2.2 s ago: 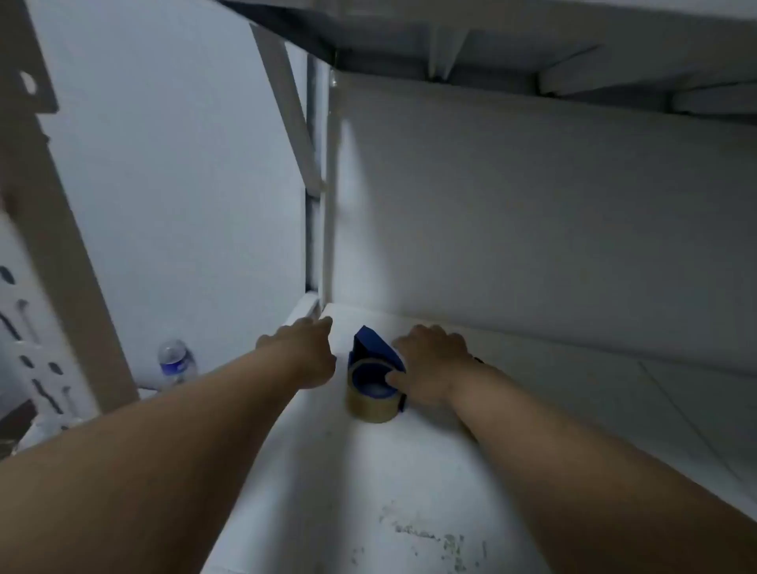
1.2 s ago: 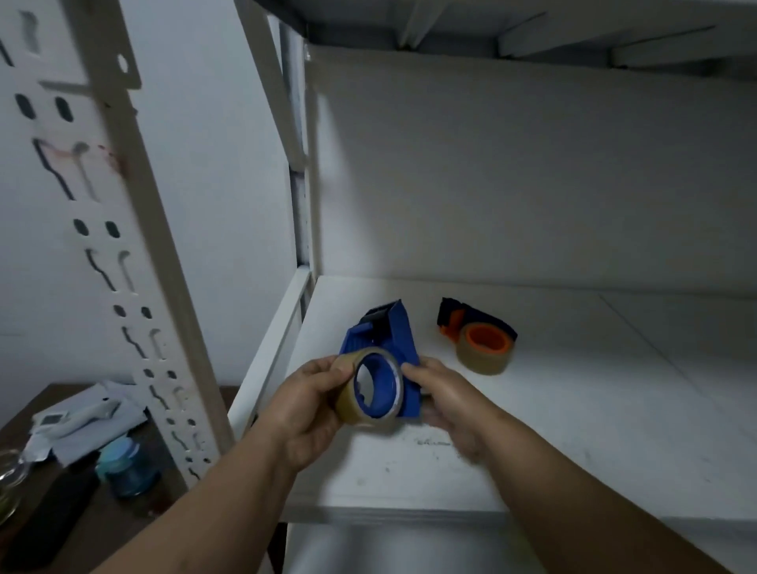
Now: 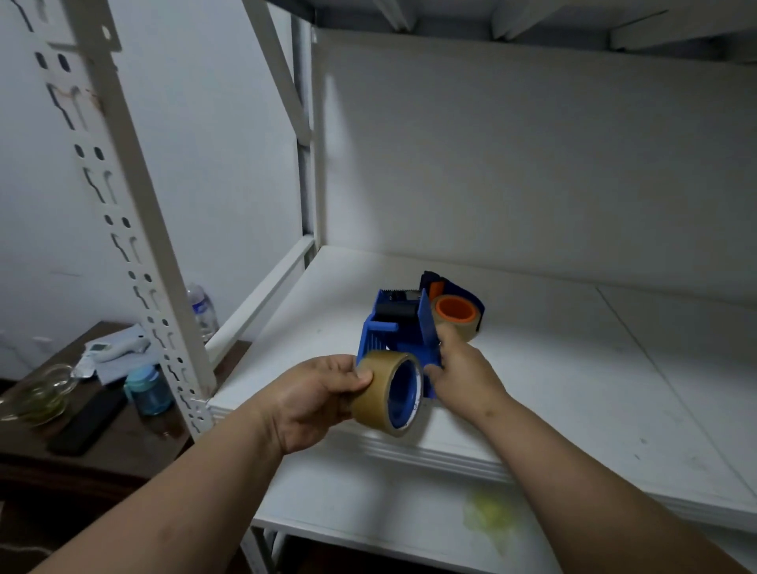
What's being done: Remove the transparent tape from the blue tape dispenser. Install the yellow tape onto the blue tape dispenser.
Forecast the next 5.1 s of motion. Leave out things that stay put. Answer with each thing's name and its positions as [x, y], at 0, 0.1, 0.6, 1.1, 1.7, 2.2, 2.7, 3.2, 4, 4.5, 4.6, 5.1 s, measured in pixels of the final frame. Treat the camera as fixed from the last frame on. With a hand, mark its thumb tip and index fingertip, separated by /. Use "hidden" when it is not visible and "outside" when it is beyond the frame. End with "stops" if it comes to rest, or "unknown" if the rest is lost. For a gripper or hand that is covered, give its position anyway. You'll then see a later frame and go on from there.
blue tape dispenser: [400, 331] [401, 328] [388, 313] [307, 303] [292, 291] [304, 273] [373, 254] [628, 362] outside outside outside outside
brownish transparent tape roll: [386, 392] [391, 389] [371, 372] [334, 348] [373, 313] [362, 292] stops
left hand: [375, 377]/[384, 374] [381, 382]/[387, 377] [360, 355]/[355, 355] [305, 331]/[305, 334] [278, 312]/[283, 316] [296, 294]/[301, 295] [363, 279]/[366, 284] [602, 388]/[603, 396] outside outside outside outside
right hand: [424, 366]/[423, 342] [431, 357]/[430, 333] [423, 346]/[422, 319] [333, 362]/[341, 359] [382, 321]/[372, 314] [379, 295]/[370, 278] [431, 325]/[424, 322] [716, 476]/[698, 461] outside outside outside outside

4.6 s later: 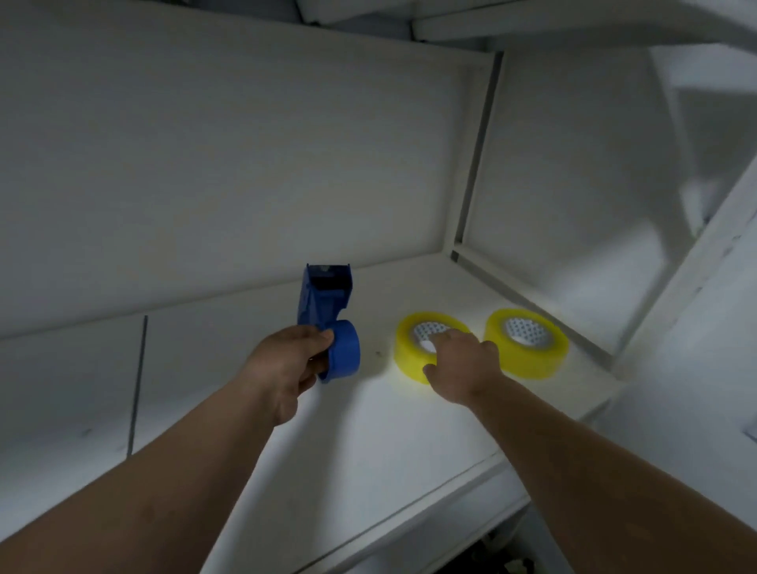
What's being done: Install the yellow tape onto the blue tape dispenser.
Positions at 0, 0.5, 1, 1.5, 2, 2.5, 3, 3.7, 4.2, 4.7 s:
blue tape dispenser: [326, 314] [294, 324] [157, 361] outside outside hidden hidden outside hidden hidden
yellow tape roll: [429, 344] [406, 334] [290, 363] [108, 429] outside outside outside outside outside outside
left hand: [330, 337]/[329, 339] [297, 346]/[298, 340] [141, 402]/[148, 392] outside outside unknown
right hand: [427, 364]/[432, 337] [399, 343]/[406, 325] [266, 389]/[257, 382] outside outside unknown

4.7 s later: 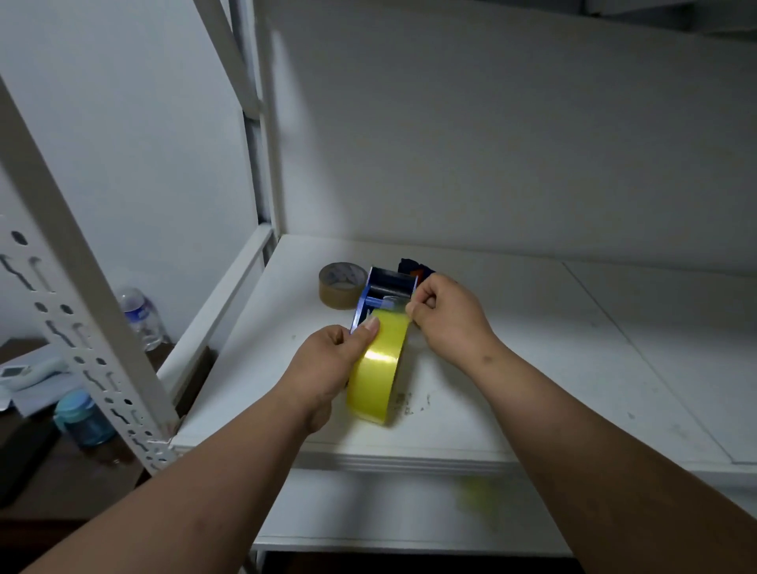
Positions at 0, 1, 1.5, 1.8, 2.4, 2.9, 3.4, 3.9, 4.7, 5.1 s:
blue tape dispenser: [376, 299] [360, 309] [354, 309] [358, 309] [361, 308] [351, 305] [356, 307] [362, 310] [347, 311] [348, 308]
yellow tape roll: [378, 365] [376, 376] [354, 377] [365, 377] [372, 376] [359, 371] [357, 370] [365, 367] [342, 371] [343, 364]
left hand: [380, 315]/[363, 348] [383, 339]/[353, 359] [362, 360]/[366, 358] [377, 360]/[376, 360] [380, 352]/[364, 355] [360, 327]/[361, 353] [372, 330]/[357, 362] [367, 355]/[365, 363] [353, 345]/[344, 366] [351, 351]/[351, 358]
right hand: [413, 301]/[415, 303] [401, 312]/[397, 320] [387, 310]/[383, 328] [393, 307]/[399, 323] [398, 311]/[403, 320] [383, 287]/[382, 299] [380, 258]/[382, 266] [383, 215]/[384, 224] [367, 193]/[373, 208] [372, 177]/[380, 194]

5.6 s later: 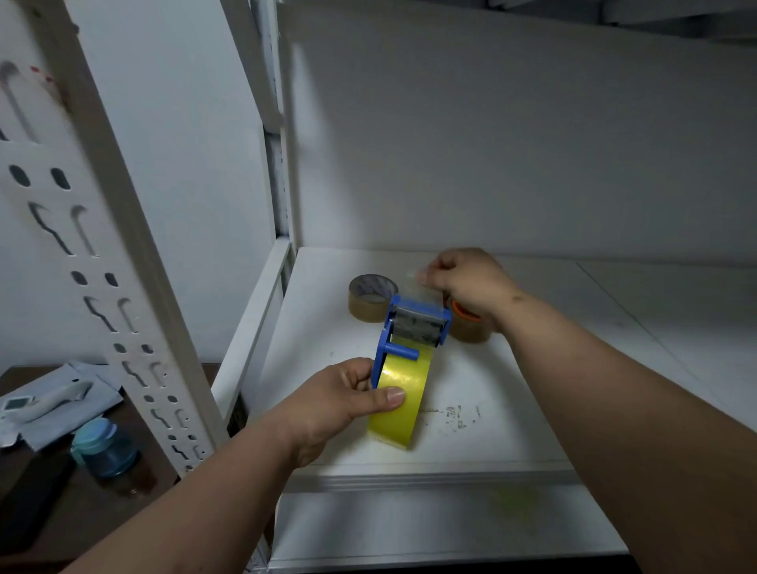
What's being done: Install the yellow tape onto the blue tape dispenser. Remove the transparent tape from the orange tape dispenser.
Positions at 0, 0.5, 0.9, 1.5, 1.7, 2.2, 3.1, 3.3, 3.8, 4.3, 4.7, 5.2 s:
blue tape dispenser: [408, 335] [415, 328] [410, 340] [409, 342] [405, 336] [395, 349] [388, 308] [382, 312] [355, 317] [347, 302] [347, 295] [330, 303]
orange and navy tape dispenser: [461, 310] [461, 310] [461, 310] [461, 310] [461, 310] [461, 310] [461, 310] [461, 310] [461, 310] [461, 310] [447, 278] [537, 230]
brownish transparent tape roll: [470, 327] [470, 327] [470, 327] [470, 327] [470, 327] [470, 327] [470, 327] [470, 327] [470, 327] [470, 327] [455, 303] [486, 280]
yellow tape roll: [400, 393] [403, 385] [401, 400] [398, 405] [394, 397] [388, 398] [380, 359] [370, 362] [351, 362] [335, 334] [331, 324] [335, 332]
left hand: [402, 400]/[404, 385] [407, 399]/[404, 375] [401, 414]/[403, 383] [399, 418]/[402, 387] [395, 409]/[400, 383] [387, 407]/[395, 380] [358, 325]/[362, 340] [335, 326]/[342, 347] [370, 382]/[337, 317] [342, 354]/[337, 341] [378, 341]/[374, 314] [447, 286]/[437, 305]
right hand: [414, 274]/[424, 282] [420, 272]/[424, 278] [412, 299]/[416, 303] [411, 283]/[417, 293] [392, 291]/[401, 304] [436, 296]/[413, 307] [394, 358]/[413, 352] [388, 357]/[411, 351] [371, 339]/[390, 342] [369, 346]/[371, 315] [460, 330]/[457, 313] [468, 302]/[473, 303]

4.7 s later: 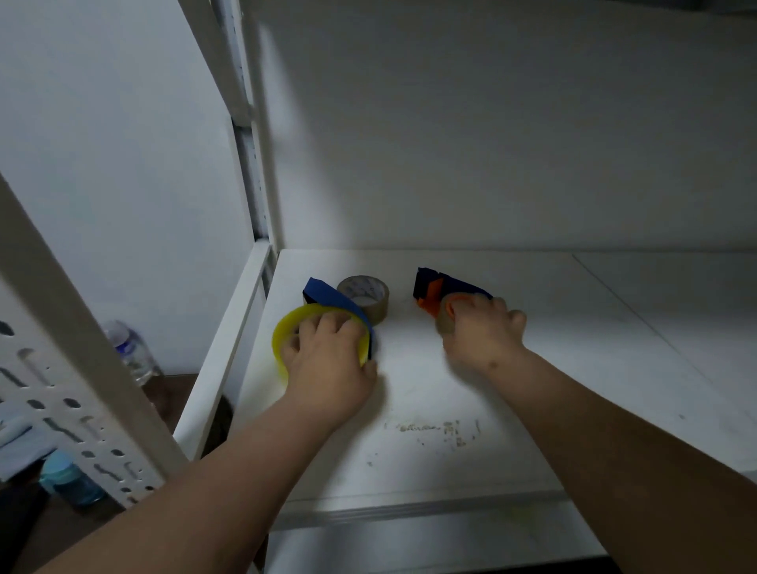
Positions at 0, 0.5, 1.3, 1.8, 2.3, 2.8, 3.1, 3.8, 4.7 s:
blue tape dispenser: [335, 301] [316, 308] stops
orange and navy tape dispenser: [445, 293] [446, 264] [497, 301] [479, 299] [416, 309] [439, 297] [462, 297] outside outside
brownish transparent tape roll: [453, 315] [466, 295] [495, 351] [469, 356] [479, 308] [454, 306] [452, 307] [425, 302] [425, 302]
yellow tape roll: [317, 337] [304, 346] stops
left hand: [369, 355]/[364, 325] [442, 291]/[432, 312] [474, 333]/[486, 330] [471, 349]/[474, 338] [396, 342]/[395, 330] [403, 332]/[423, 324] [429, 330]/[444, 324] [722, 408]/[737, 406] outside
right hand: [458, 336]/[453, 318] [465, 307]/[470, 308] [523, 312]/[520, 314] [497, 326]/[500, 321] [502, 326]/[502, 329] [486, 324]/[463, 315] [496, 284]/[481, 288] outside outside

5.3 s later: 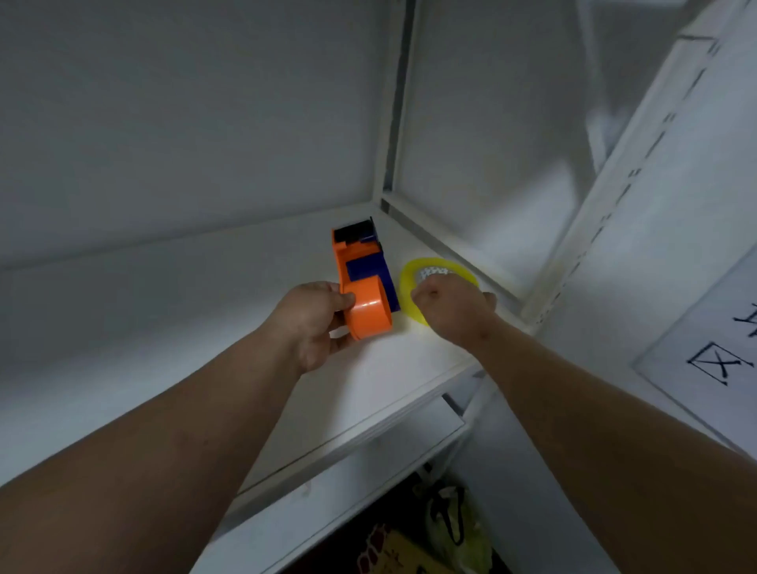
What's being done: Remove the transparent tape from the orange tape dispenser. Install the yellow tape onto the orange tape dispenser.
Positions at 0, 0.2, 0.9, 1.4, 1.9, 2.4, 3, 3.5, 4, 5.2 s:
orange and navy tape dispenser: [363, 275] [352, 271] [319, 250] [163, 333] outside hidden hidden hidden hidden hidden
yellow tape roll: [433, 282] [434, 286] [389, 274] [267, 321] outside outside hidden hidden hidden hidden
left hand: [352, 300]/[355, 294] [342, 297]/[343, 292] [311, 273]/[314, 266] [160, 370]/[160, 358] outside unknown
right hand: [421, 288]/[417, 294] [428, 310]/[436, 291] [382, 258]/[388, 274] [242, 324]/[243, 331] outside unknown

